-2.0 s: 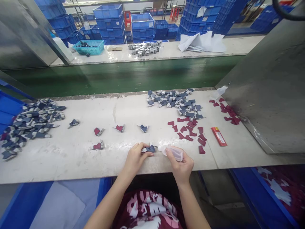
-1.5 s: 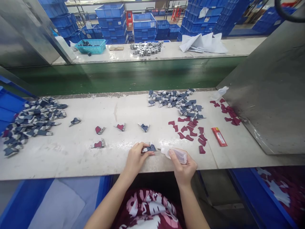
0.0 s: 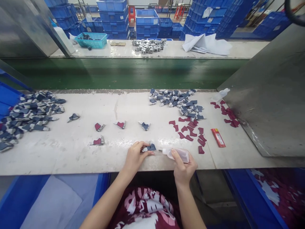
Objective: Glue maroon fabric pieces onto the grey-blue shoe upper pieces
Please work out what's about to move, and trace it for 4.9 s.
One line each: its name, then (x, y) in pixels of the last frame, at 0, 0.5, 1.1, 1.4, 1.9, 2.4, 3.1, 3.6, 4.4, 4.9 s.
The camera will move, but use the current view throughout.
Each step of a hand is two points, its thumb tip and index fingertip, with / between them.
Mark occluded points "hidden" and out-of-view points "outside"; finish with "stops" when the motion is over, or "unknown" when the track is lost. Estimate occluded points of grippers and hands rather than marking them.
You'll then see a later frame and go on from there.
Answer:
translucent glue bottle: (178, 155) (166, 136) stops
grey-blue shoe upper piece: (151, 148) (150, 146) (150, 145) (151, 151) (157, 153) (158, 159) (165, 173) (164, 172) (165, 163) (162, 166)
maroon fabric piece: (189, 138) (189, 138) (186, 138) (188, 137) (164, 158) (159, 159) (165, 177) (164, 177) (165, 168) (161, 164)
left hand: (153, 151)/(149, 148) (151, 148)/(149, 146) (150, 147)/(149, 144) (151, 154)/(151, 149) (158, 159)/(156, 149) (162, 163)/(159, 155) (171, 180)/(170, 166) (170, 178)/(169, 167) (161, 169)/(166, 157) (161, 166)/(165, 158)
right hand: (173, 150)/(174, 152) (161, 139)/(169, 131) (185, 139)/(182, 139) (188, 138)/(184, 142) (167, 157)/(166, 157) (163, 159)/(163, 159) (170, 172)/(168, 164) (168, 171)/(165, 163) (165, 163)/(163, 158) (165, 164)/(162, 165)

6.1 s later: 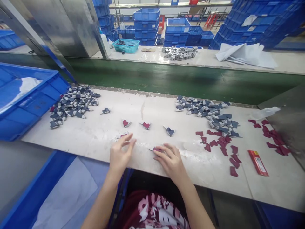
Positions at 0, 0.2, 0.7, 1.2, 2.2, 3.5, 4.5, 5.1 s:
shoe upper with maroon patch: (126, 123) (126, 123) (139, 132) (151, 147) (132, 126) stops
grey-blue shoe upper piece: (169, 132) (169, 132) (169, 131) (177, 148) (182, 155) (181, 171) (260, 228) outside
shoe upper with maroon patch: (123, 137) (123, 137) (123, 137) (123, 137) (123, 137) (171, 172) outside outside
shoe upper with maroon patch: (146, 126) (146, 126) (146, 126) (146, 126) (146, 126) (146, 126) (178, 144) (228, 137)
left hand: (135, 140)/(133, 134) (128, 128)/(122, 120) (141, 137)/(135, 122) (153, 151)/(140, 133) (138, 133)/(134, 120) (163, 169)/(157, 163) (174, 140)/(186, 138) (221, 133)/(250, 112)
right hand: (157, 156)/(154, 153) (157, 157)/(155, 150) (165, 135)/(172, 126) (181, 150)/(172, 141) (187, 157)/(177, 147) (189, 169)/(174, 165) outside/(261, 218) outside

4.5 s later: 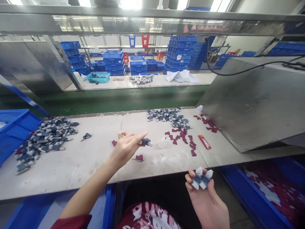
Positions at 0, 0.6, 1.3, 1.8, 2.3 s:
grey-blue shoe upper piece: (205, 180) (230, 158) outside hidden hidden
shoe upper with maroon patch: (197, 179) (229, 153) hidden hidden hidden
shoe upper with maroon patch: (145, 142) (176, 127) hidden hidden hidden
left hand: (142, 140)/(148, 136) (168, 128)/(173, 114) unknown
right hand: (208, 178)/(203, 173) (232, 156)/(222, 153) unknown

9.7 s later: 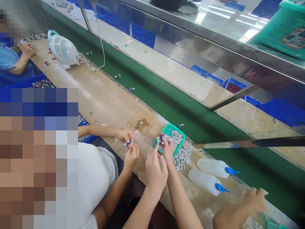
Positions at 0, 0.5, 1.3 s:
grey-blue shoe upper piece: (162, 139) (162, 142) (146, 147)
shoe upper with maroon patch: (162, 139) (162, 142) (146, 147)
shoe upper with maroon patch: (162, 139) (162, 142) (146, 147)
left hand: (158, 155)/(158, 147) (124, 152)/(133, 150) (142, 161)/(140, 155)
right hand: (162, 137)/(163, 136) (159, 140)/(160, 139) (143, 147)/(145, 144)

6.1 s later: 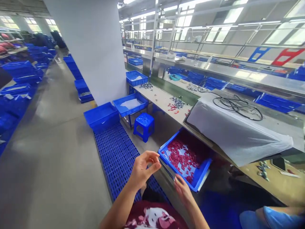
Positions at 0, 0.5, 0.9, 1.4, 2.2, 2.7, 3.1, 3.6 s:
grey-blue shoe upper piece: hidden hidden hidden hidden (174, 83) (170, 88) (161, 97) (161, 101)
left hand: (162, 166)/(160, 158) (154, 104)/(156, 101) (161, 94)/(161, 96) (175, 98)/(175, 100) (176, 82)/(175, 83) (171, 88)/(172, 89) (161, 95)/(162, 98) (160, 101)/(162, 101)
right hand: (177, 174)/(174, 171) (154, 103)/(149, 102) (160, 96)/(161, 99) (173, 98)/(172, 101) unknown

